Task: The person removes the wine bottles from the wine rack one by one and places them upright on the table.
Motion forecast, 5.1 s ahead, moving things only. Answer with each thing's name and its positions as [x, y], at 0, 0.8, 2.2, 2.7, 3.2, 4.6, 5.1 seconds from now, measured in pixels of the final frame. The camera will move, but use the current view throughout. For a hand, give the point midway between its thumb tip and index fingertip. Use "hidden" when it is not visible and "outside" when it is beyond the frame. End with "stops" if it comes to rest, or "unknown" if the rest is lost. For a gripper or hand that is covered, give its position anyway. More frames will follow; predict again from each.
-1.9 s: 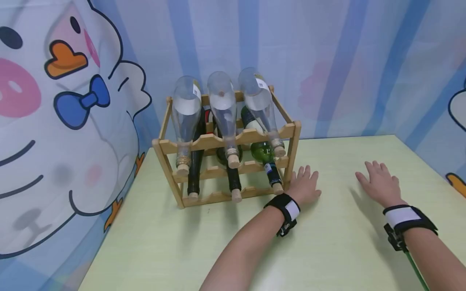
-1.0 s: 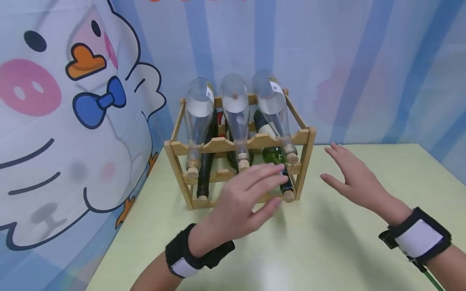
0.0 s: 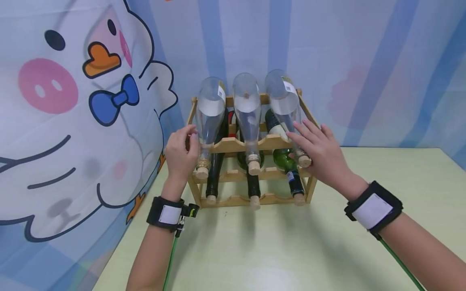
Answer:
clear corked glass bottle: [285, 111] [295, 127] [318, 167] [348, 183] [370, 182] [369, 163] [364, 157]
left hand: [197, 131] [193, 132] [321, 164] [352, 181] [363, 180] [363, 159] [356, 152]
right hand: [286, 146] [293, 161] [318, 244] unknown

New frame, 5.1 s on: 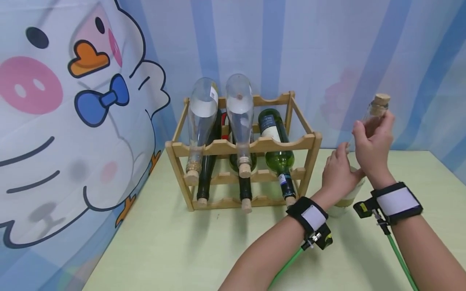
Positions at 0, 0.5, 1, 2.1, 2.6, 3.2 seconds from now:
clear corked glass bottle: [355, 160] [357, 161] [348, 162] [330, 152] stops
left hand: [347, 154] [349, 159] [196, 135] [188, 138] stops
right hand: [354, 117] [354, 118] [353, 120] [329, 122] [241, 147] [244, 164]

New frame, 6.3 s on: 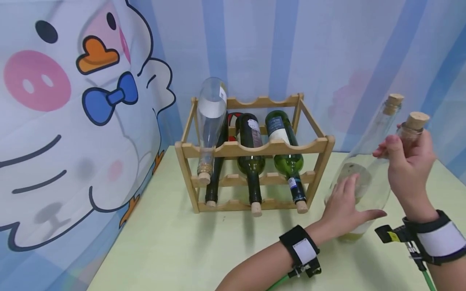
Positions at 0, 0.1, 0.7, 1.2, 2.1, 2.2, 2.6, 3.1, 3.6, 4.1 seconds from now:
clear corked glass bottle: [373, 186] [372, 180] [368, 164] [367, 163] [363, 164] [363, 164] [363, 164] [363, 164] [364, 159] [364, 159]
left hand: [360, 187] [358, 183] [352, 169] [354, 178] [196, 126] [189, 125] [189, 133] [188, 136] stops
right hand: [378, 132] [376, 129] [370, 116] [368, 117] [368, 118] [368, 118] [368, 118] [378, 118] [247, 136] [207, 157]

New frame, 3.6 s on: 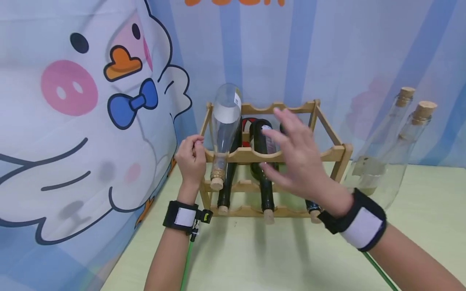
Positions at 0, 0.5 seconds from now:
right hand: [261, 143] [220, 162]

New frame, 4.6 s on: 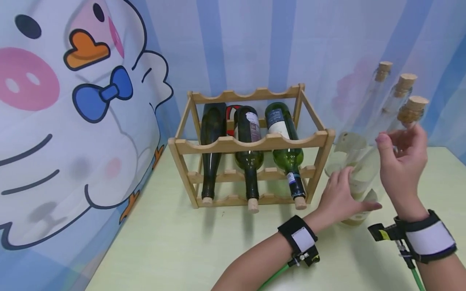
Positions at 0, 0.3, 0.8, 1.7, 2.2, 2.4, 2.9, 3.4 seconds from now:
clear corked glass bottle: [372, 169] [370, 160] [368, 156] [364, 157] [364, 156] [365, 157] [369, 155] [369, 155]
left hand: [356, 182] [353, 174] [351, 168] [246, 134] [237, 138] stops
right hand: [378, 128] [374, 120] [372, 117] [371, 117] [371, 117] [372, 118] [321, 165] [278, 178]

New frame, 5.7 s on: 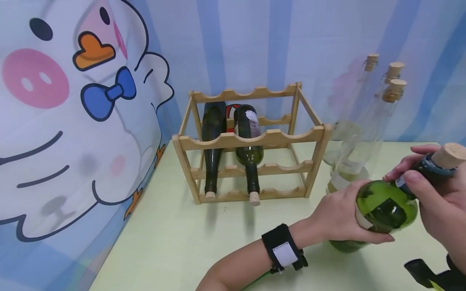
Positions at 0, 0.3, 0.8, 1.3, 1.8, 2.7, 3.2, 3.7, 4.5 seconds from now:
green wine bottle with blue neck foil: [379, 210] [371, 200] [370, 188] [370, 182] [371, 182] [366, 179] stops
left hand: [368, 205] [362, 196] [361, 184] [361, 179] [358, 180] [222, 138] stops
right hand: [387, 159] [369, 154] [369, 138] [369, 135] [369, 135] [368, 136] [370, 134] [312, 162] [248, 171]

